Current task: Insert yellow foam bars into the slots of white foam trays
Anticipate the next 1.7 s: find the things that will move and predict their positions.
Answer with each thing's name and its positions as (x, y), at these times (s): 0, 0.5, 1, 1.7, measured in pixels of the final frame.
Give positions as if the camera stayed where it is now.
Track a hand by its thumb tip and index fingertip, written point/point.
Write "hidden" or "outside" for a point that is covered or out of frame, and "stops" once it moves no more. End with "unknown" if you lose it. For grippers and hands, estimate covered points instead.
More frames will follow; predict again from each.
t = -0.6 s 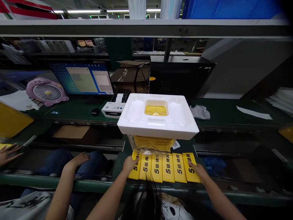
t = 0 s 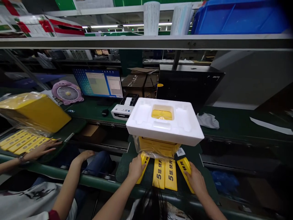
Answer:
pair of yellow foam bars: (143, 166) (107, 127) (137, 103) (137, 107)
pair of yellow foam bars: (187, 173) (236, 131) (185, 111) (181, 112)
left hand: (145, 164)/(142, 158) (113, 124)/(111, 124) (147, 104)/(136, 91) (148, 98)/(147, 100)
right hand: (185, 170)/(188, 163) (230, 132)/(231, 130) (184, 109)/(189, 103) (180, 105)/(181, 103)

